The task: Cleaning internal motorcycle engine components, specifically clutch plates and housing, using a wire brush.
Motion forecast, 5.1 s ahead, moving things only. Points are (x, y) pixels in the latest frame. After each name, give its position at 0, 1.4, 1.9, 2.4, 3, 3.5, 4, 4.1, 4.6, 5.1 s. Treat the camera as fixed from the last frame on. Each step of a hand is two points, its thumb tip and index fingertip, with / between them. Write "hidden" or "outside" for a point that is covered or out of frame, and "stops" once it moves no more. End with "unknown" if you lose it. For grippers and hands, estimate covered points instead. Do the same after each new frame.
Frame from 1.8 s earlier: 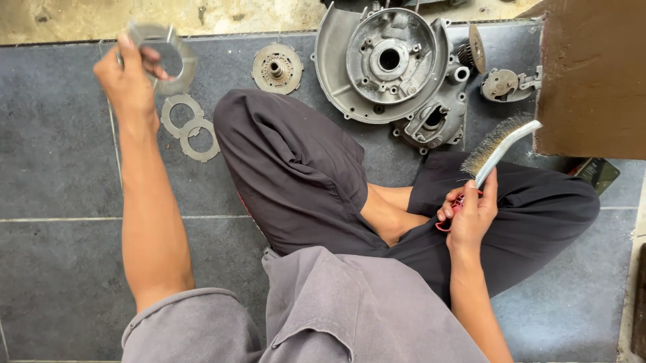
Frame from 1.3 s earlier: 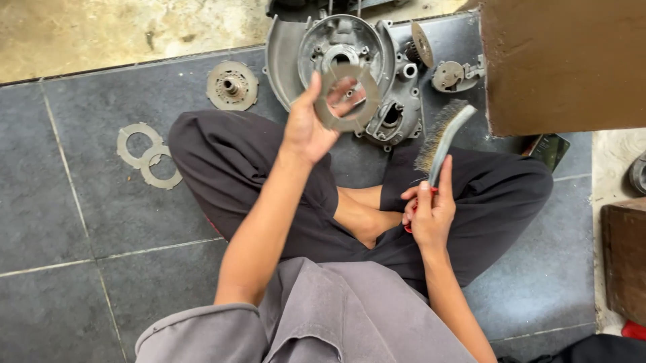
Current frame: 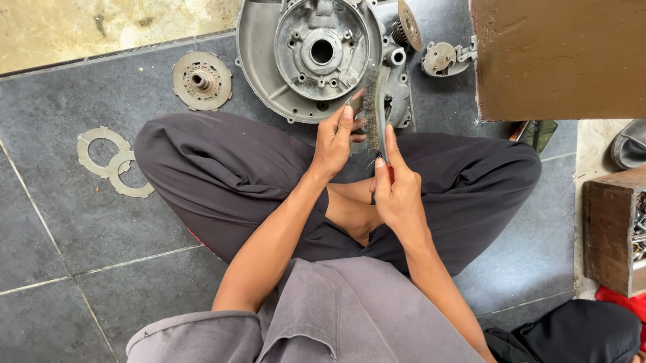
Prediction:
wire brush with red handle: (380, 126) (377, 133) (364, 146) (371, 141) (371, 138) (370, 139) (358, 147) (356, 145) (342, 146) (343, 149)
ring-shaped clutch plate: (353, 109) (348, 117) (341, 112) (345, 116) (347, 117) (348, 117) (344, 118) (347, 121) (346, 126) (339, 129)
left hand: (350, 108)/(357, 93) (328, 99)/(356, 79) (319, 94)/(353, 77) (327, 102)/(355, 78) (328, 98)/(355, 77) (331, 102)/(359, 80) (302, 94)/(356, 78) (300, 94)/(362, 81) (318, 95)/(360, 91) (320, 98)/(351, 97)
right hand: (378, 165)/(384, 130) (378, 172)/(385, 136) (366, 183)/(373, 149) (371, 175)/(379, 141) (369, 173)/(379, 140) (367, 178)/(380, 144) (367, 188)/(370, 153) (367, 186)/(367, 151) (358, 181)/(354, 148) (358, 184)/(352, 151)

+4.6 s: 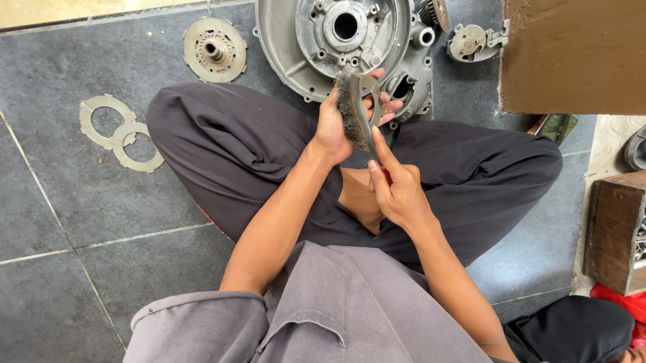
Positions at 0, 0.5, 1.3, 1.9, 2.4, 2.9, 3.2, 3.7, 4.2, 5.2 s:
wire brush with red handle: (360, 126) (361, 129) (357, 132) (367, 135) (363, 136) (365, 132) (363, 127) (362, 145) (364, 137) (366, 138)
ring-shaped clutch plate: (362, 105) (354, 108) (352, 107) (358, 114) stops
left hand: (335, 69)/(380, 68) (336, 73)/(369, 73) (336, 70)/(368, 73) (346, 79)/(376, 84) (343, 78)/(372, 85) (343, 82)/(373, 88) (345, 83)/(374, 90) (342, 81)/(370, 88) (344, 81)/(375, 89) (341, 81)/(373, 83)
right hand: (374, 164)/(373, 129) (373, 167)/(371, 132) (372, 174)/(368, 139) (381, 176)/(379, 138) (374, 179)/(375, 145) (373, 175)/(377, 139) (374, 171)/(377, 136) (373, 186)/(373, 150) (373, 180)/(373, 145) (378, 176)/(376, 142)

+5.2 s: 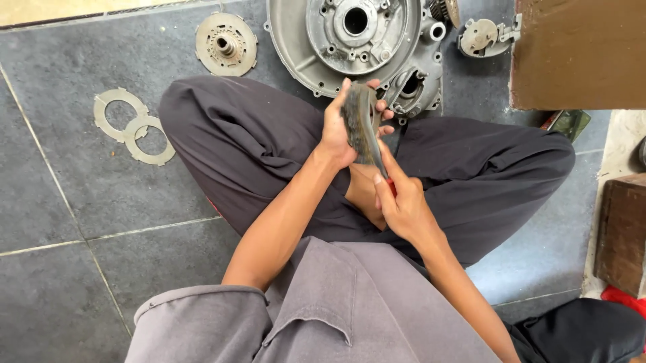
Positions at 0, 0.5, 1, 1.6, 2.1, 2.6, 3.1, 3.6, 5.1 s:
wire brush with red handle: (368, 136) (382, 134) (372, 133) (377, 130) (387, 110) (382, 124) (374, 135) (400, 125) (463, 112)
ring-shaped clutch plate: (361, 113) (358, 99) (352, 98) (354, 98) (361, 100) (356, 102) (337, 87) (308, 51) (223, 40)
left hand: (344, 78)/(377, 81) (333, 69)/(375, 59) (339, 77)/(371, 58) (340, 80)/(373, 58) (348, 82)/(383, 61) (344, 84)/(375, 59) (315, 71)/(349, 43) (274, 30)/(301, 18) (174, 44)/(171, 32)
right hand: (380, 175)/(379, 140) (389, 177)/(390, 140) (382, 178)/(384, 142) (383, 170)/(388, 134) (386, 154)/(396, 118) (381, 162)/(390, 129) (374, 178)/(380, 143) (389, 168)/(400, 134) (435, 149)/(452, 122)

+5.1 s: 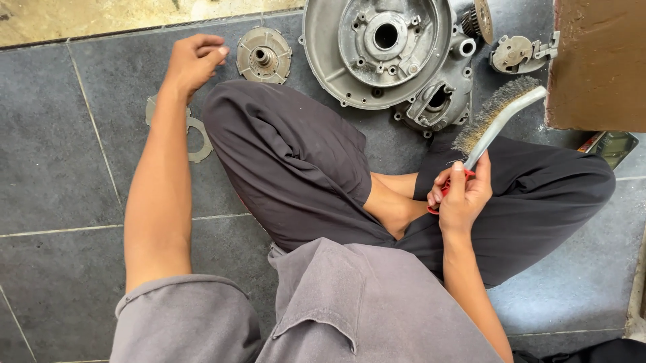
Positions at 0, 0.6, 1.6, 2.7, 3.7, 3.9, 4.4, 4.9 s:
wire brush with red handle: (489, 129) (487, 125) (483, 125) (462, 115) (461, 108) (460, 98) (460, 78) (455, 93)
pair of ring-shaped clutch plates: (188, 131) (178, 122) (196, 122) (259, 39) (258, 31) stops
left hand: (222, 54)/(220, 44) (186, 132)/(141, 95) (187, 121)/(172, 113) (236, 33)/(229, 30) (353, 40)/(351, 11) (367, 56)/(369, 28) (373, 71)/(375, 52) (370, 72)/(372, 57)
right hand: (457, 164)/(478, 138) (459, 159)/(479, 137) (455, 159)/(475, 136) (447, 144)/(461, 121) (444, 149)/(466, 119) (444, 138)/(453, 118) (445, 122)/(448, 109) (440, 127)/(443, 116)

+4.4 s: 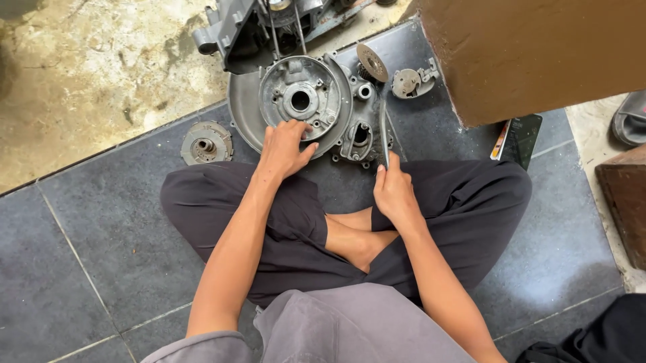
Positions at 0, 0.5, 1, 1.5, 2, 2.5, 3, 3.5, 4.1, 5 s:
wire brush with red handle: (383, 131) (383, 144) (385, 162) (388, 169) (382, 165) (384, 162) (383, 158) (382, 158) (383, 149) (381, 133)
right hand: (384, 168)/(385, 156) (383, 174)/(383, 163) (374, 191)/(384, 174) (397, 202)/(397, 180) (391, 192)/(392, 169) (389, 193)/(391, 170) (390, 191)/(392, 167) (388, 188)/(390, 162) (388, 184)/(391, 158) (386, 173)/(392, 146)

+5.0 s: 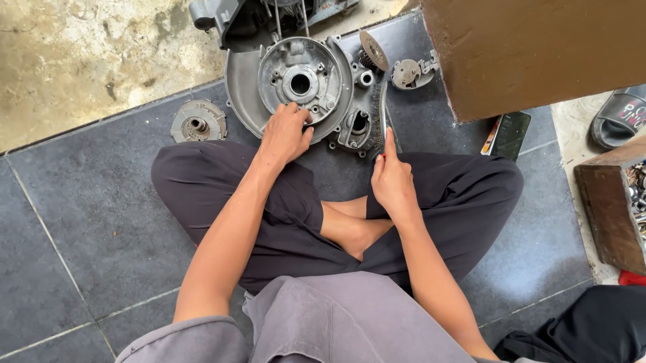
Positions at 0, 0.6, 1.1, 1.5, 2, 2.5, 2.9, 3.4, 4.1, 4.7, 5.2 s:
wire brush with red handle: (382, 119) (382, 138) (382, 143) (382, 137) (381, 145) (383, 141) (391, 148) (387, 153) (397, 131) (393, 147) (389, 148)
left hand: (309, 131)/(307, 125) (311, 134)/(308, 124) (311, 135)/(308, 125) (311, 134)/(308, 124) (311, 136)/(308, 124) (312, 135)/(309, 124) (312, 136)/(310, 125) (311, 136)/(308, 126) (312, 134)/(310, 124) (286, 112)/(265, 85) (285, 113)/(262, 85)
right hand: (384, 160)/(391, 134) (382, 175)/(389, 147) (384, 178)/(390, 150) (382, 174)/(389, 145) (381, 179)/(389, 152) (381, 175)/(390, 146) (385, 177)/(387, 169) (380, 178)/(382, 176) (397, 162)/(398, 164) (385, 177)/(389, 175) (384, 181)/(388, 177)

